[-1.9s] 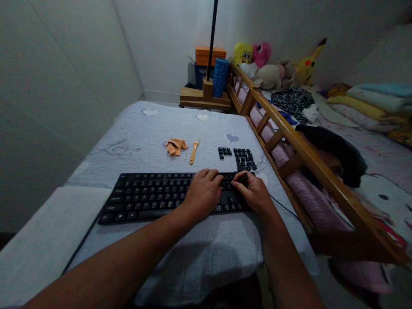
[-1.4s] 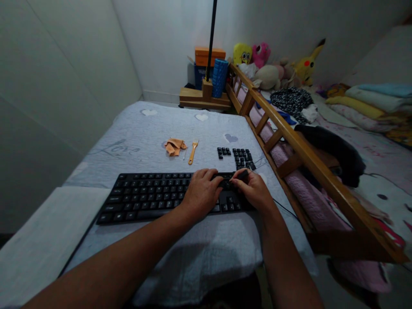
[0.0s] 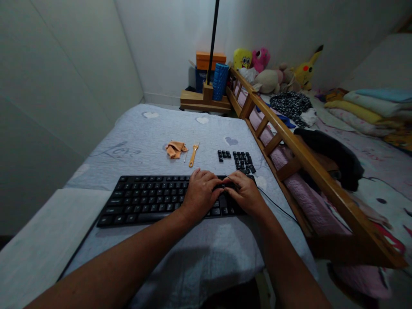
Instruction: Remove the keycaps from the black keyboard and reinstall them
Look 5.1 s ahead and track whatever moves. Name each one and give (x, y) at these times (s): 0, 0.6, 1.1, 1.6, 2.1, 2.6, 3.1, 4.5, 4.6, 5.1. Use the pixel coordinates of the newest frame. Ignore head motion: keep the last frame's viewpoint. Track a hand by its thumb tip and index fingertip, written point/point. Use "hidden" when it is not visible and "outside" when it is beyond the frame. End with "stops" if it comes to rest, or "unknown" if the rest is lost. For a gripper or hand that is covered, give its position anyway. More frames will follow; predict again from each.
black keycap puller with wire loop: (234, 183) (234, 176) (232, 184) (234, 179) (234, 180) (236, 181) (236, 180) (231, 156) stops
black keycap: (223, 184) (222, 185) (222, 186) (223, 185) (224, 185) (223, 184) (223, 183) (225, 159) stops
left hand: (221, 188)/(223, 186) (217, 187)/(221, 184) (218, 189)/(222, 187) (220, 188)/(222, 186) (221, 190)/(224, 187) (218, 187)/(221, 177) (219, 189)/(220, 185) (216, 189)/(222, 186) stops
right hand: (226, 187)/(221, 185) (230, 182)/(226, 181) (227, 191)/(222, 191) (224, 184)/(221, 184) (226, 184)/(225, 183) (226, 185)/(221, 181) (225, 184)/(225, 182) (228, 163)/(226, 160) stops

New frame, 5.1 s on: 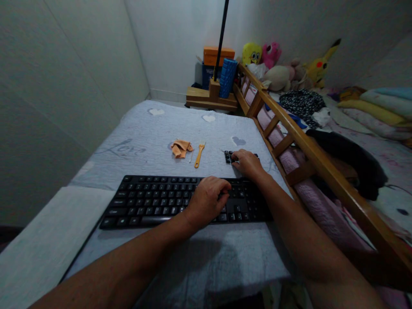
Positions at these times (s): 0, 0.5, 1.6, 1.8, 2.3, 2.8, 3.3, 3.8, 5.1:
black keycap puller with wire loop: (236, 158) (235, 157) (264, 189) (262, 191) (259, 196) (262, 194) (261, 195) (256, 193) (254, 185)
right hand: (234, 163)/(232, 161) (234, 163)/(232, 160) (254, 188)/(256, 190) (252, 190)/(253, 193) (249, 193)/(249, 197) (254, 190)/(253, 196) (252, 192)/(251, 197) (247, 195)/(244, 191) (246, 191)/(244, 191)

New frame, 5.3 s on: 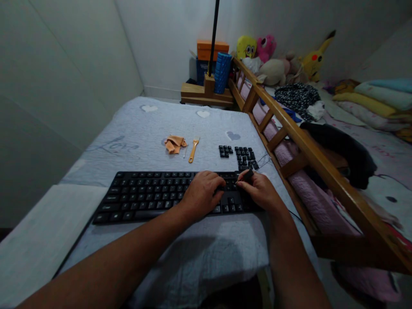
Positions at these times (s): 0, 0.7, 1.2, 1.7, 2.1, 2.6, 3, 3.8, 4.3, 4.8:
black keycap puller with wire loop: (248, 175) (241, 180) (241, 182) (244, 184) (245, 182) (237, 185) (235, 185) (237, 152) (237, 152) (243, 169)
black keycap: hidden (226, 185) (225, 186) (226, 185) (226, 185) (226, 185) (225, 185) (231, 154) stops
right hand: (239, 182)/(238, 182) (230, 186)/(228, 184) (230, 187)/(229, 185) (233, 185)/(233, 186) (238, 183)/(229, 181) (229, 189)/(224, 185) (230, 190)/(225, 187) (234, 157)/(232, 154) (235, 157)/(232, 154) unknown

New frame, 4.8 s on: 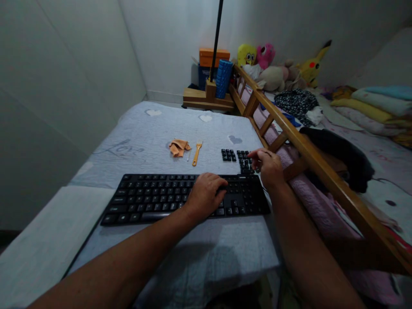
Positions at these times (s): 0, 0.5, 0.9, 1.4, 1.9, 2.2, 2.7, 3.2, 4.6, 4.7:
black keycap puller with wire loop: (246, 172) (258, 201) (253, 205) (251, 206) (257, 206) (256, 207) (253, 211) (250, 209) (249, 194) (249, 194)
left hand: (224, 191)/(227, 188) (224, 191)/(228, 191) (224, 194)/(227, 195) (227, 205)/(230, 203) (227, 205)/(230, 203) (227, 205)/(231, 202) (227, 205)/(231, 203) (227, 205)/(231, 202) (228, 206)/(231, 201) (230, 208)/(232, 198)

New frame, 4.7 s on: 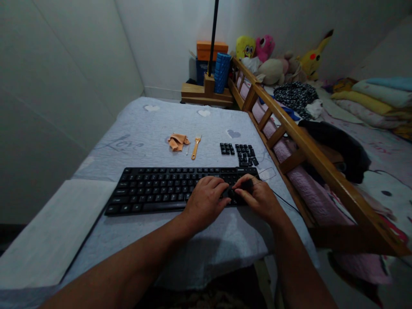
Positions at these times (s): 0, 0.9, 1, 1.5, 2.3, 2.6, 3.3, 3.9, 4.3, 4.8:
black keycap puller with wire loop: (247, 185) (246, 185) (237, 182) (242, 167) (235, 152) (237, 151) (258, 187) (254, 199) stops
black keycap: (231, 191) (230, 189) (229, 188) (235, 171) (229, 156) stops
left hand: (228, 198)/(230, 189) (226, 192)/(227, 189) (226, 191)/(227, 188) (226, 193)/(227, 183) (227, 200)/(226, 197) (227, 200)/(226, 197) (228, 204)/(226, 198) (227, 206)/(226, 199) (216, 183)/(216, 177) (211, 180)/(210, 171)
right hand: (237, 189)/(235, 188) (240, 185)/(234, 189) (236, 188)/(228, 187) (236, 173)/(233, 170) (231, 159)/(229, 155) (234, 155)/(233, 153) (261, 176)/(249, 184) (243, 197)/(242, 201) stops

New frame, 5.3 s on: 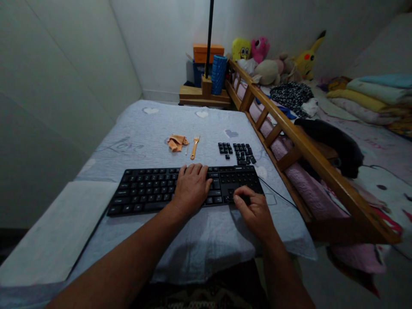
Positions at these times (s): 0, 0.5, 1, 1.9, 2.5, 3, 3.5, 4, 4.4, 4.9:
black keycap puller with wire loop: (246, 199) (243, 200) (239, 207) (245, 204) (249, 207) (243, 198) (247, 194) (244, 200) (239, 202) (239, 200)
right hand: (237, 196)/(235, 202) (234, 196)/(231, 202) (232, 200)/(225, 202) (235, 202)/(229, 206) (238, 203)/(232, 206) (235, 196)/(229, 201) (238, 193)/(234, 197) (234, 197)/(230, 203) (230, 198)/(226, 206) (230, 197)/(227, 204)

